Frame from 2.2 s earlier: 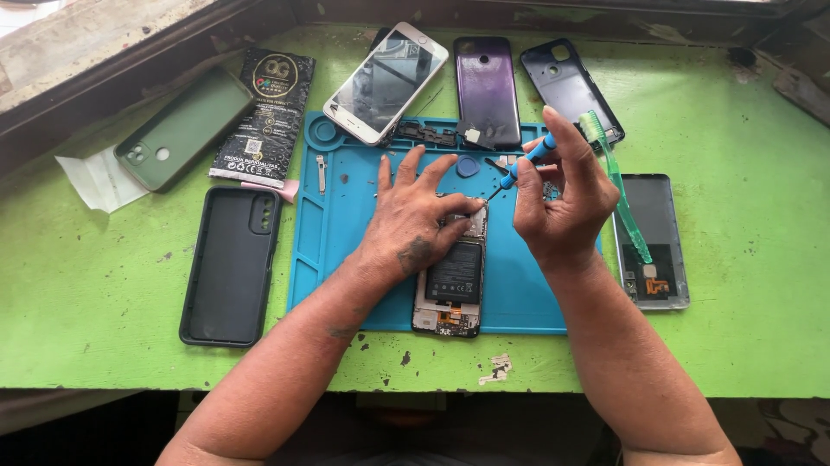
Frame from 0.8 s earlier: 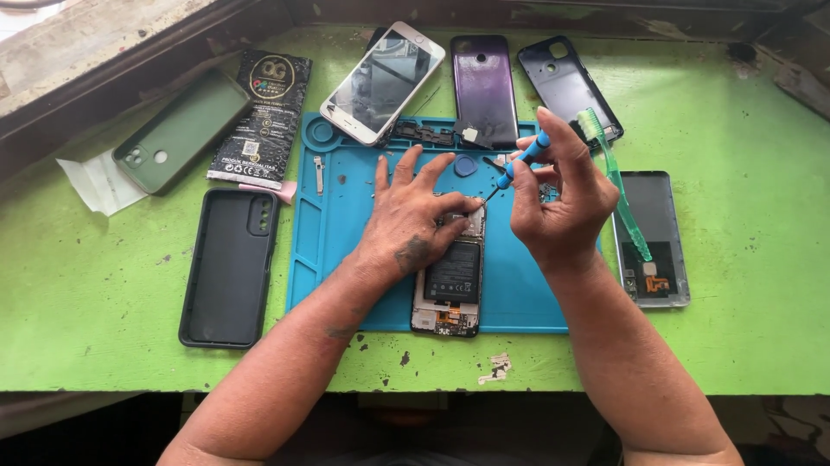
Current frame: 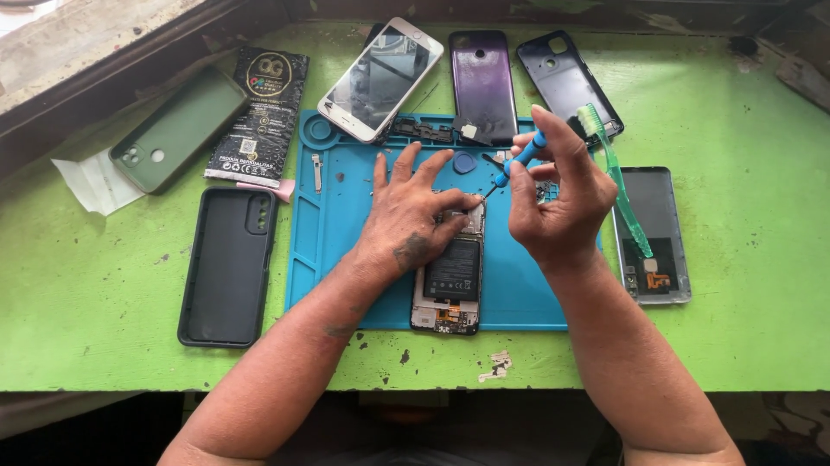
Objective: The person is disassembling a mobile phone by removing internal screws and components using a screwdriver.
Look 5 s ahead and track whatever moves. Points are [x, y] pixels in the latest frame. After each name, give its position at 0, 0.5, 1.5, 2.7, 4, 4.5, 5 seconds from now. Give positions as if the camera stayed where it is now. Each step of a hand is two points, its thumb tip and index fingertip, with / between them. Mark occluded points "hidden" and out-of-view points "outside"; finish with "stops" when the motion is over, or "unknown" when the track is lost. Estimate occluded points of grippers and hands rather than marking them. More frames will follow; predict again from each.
right hand: [519, 160]/[539, 114] [523, 160]/[540, 117] [521, 163]/[523, 126] [519, 159]/[513, 133] [525, 161]/[519, 129] [507, 161]/[521, 134] [516, 162]/[513, 133]

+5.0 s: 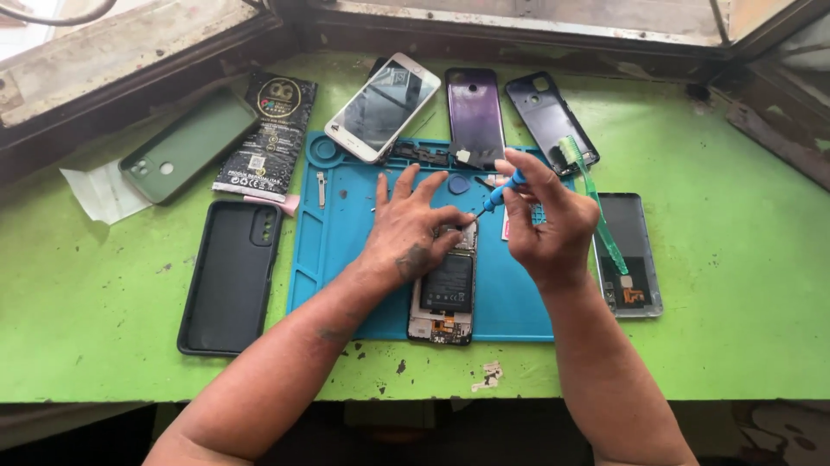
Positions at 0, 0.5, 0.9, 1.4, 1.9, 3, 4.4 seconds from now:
blue precision screwdriver: [503, 190] [507, 197] [506, 201] [506, 194] [503, 200] [511, 182] [461, 193]
left hand: [460, 238]/[465, 225] [458, 239]/[464, 225] [458, 238]/[464, 226] [459, 238]/[464, 225] [458, 240]/[464, 226] [371, 174]/[389, 146] [327, 162]/[333, 127]
right hand: [508, 183]/[506, 157] [505, 184]/[516, 161] [507, 186]/[510, 170] [516, 185]/[510, 159] [501, 189]/[508, 170] [534, 175]/[555, 148] [475, 188]/[485, 170]

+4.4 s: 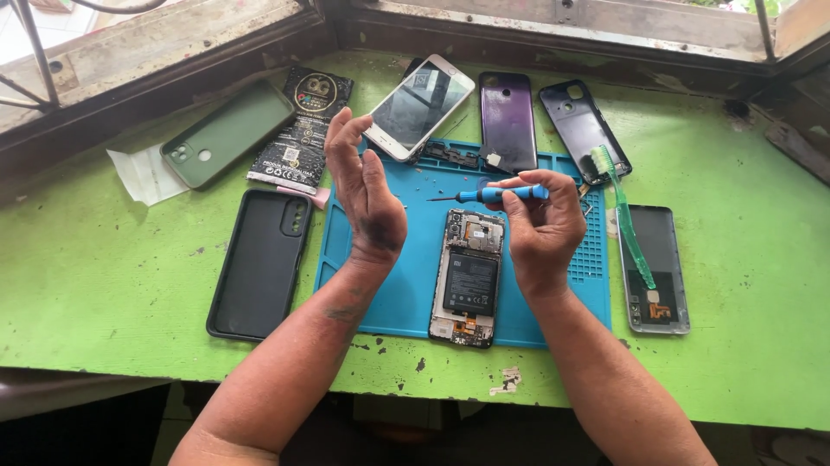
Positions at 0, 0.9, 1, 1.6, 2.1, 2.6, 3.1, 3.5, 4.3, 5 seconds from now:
blue precision screwdriver: [493, 195] [517, 186] [516, 187] [505, 186] [504, 185] [497, 185] [495, 182] [494, 182] [538, 175] [535, 178]
left hand: [363, 157]/[371, 122] [364, 155]/[370, 119] [359, 153]/[362, 115] [343, 147]/[345, 111] [348, 147]/[350, 111] [351, 148]/[353, 114] [354, 147]/[354, 113] [357, 148]/[357, 113] [414, 160]/[436, 144] [472, 195]/[470, 172]
right hand: [507, 191]/[520, 174] [534, 183]/[550, 166] [533, 181]/[550, 166] [524, 182]/[537, 168] [524, 182]/[535, 167] [516, 183]/[526, 169] [513, 181]/[522, 167] [513, 181]/[522, 167] [570, 171]/[587, 154] [568, 174]/[580, 155]

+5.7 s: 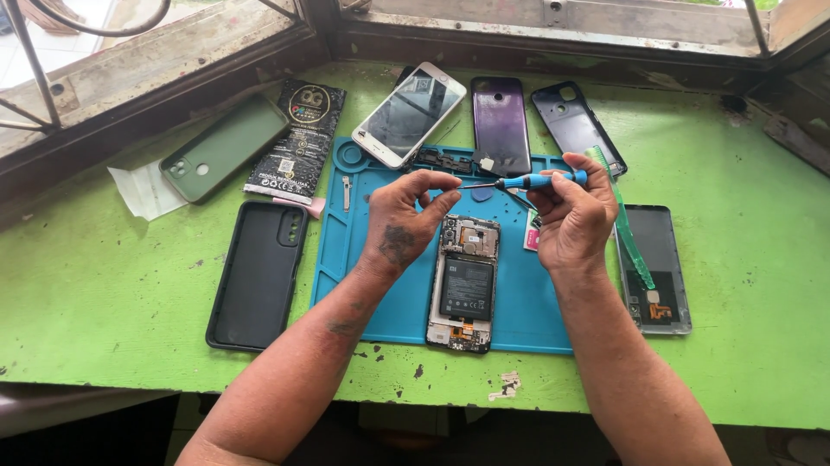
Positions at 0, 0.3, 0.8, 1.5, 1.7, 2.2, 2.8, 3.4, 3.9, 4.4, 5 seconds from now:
left hand: [460, 192]/[458, 181] [450, 183]/[451, 177] [431, 176]/[435, 168] [428, 176]/[431, 171] [423, 178]/[431, 172] [436, 181]/[446, 180] [457, 191]/[457, 199] [451, 185]/[458, 199] [451, 185]/[459, 194] [457, 191]/[454, 202] [451, 184]/[455, 204]
right hand: [558, 175]/[570, 157] [560, 174]/[574, 156] [557, 175]/[574, 155] [550, 176]/[567, 156] [550, 176]/[566, 155] [562, 176]/[581, 155] [567, 174]/[588, 153] [574, 180]/[598, 157] stops

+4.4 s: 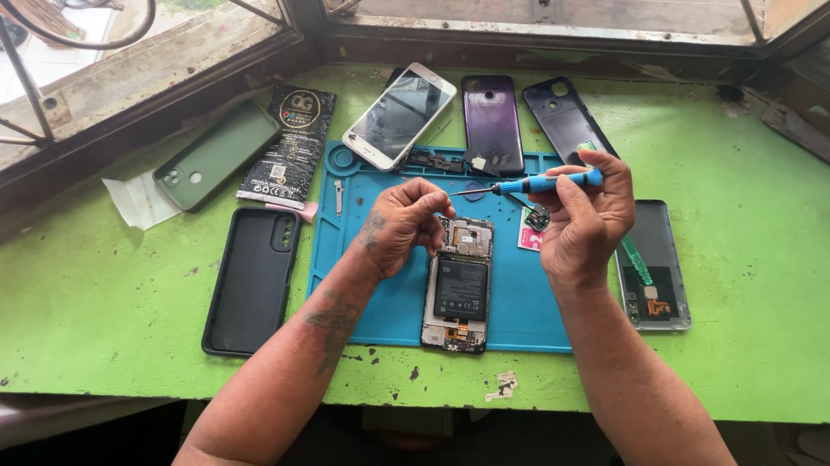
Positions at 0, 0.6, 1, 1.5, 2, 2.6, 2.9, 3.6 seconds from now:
blue precision screwdriver: [530, 185] [528, 186] [526, 189] [525, 187] [524, 191] [527, 188] [530, 190] [526, 221]
left hand: [447, 191]/[445, 202] [440, 184]/[445, 204] [443, 186]/[447, 208] [444, 186]/[446, 210] [444, 193]/[442, 213] [440, 187]/[445, 211] [435, 184]/[443, 207] [470, 276]/[478, 239]
right hand: [567, 177]/[590, 155] [562, 179]/[585, 155] [560, 180]/[583, 155] [558, 178]/[580, 153] [552, 184]/[579, 149] [562, 180]/[592, 141] [567, 178]/[599, 140] [534, 201]/[541, 175]

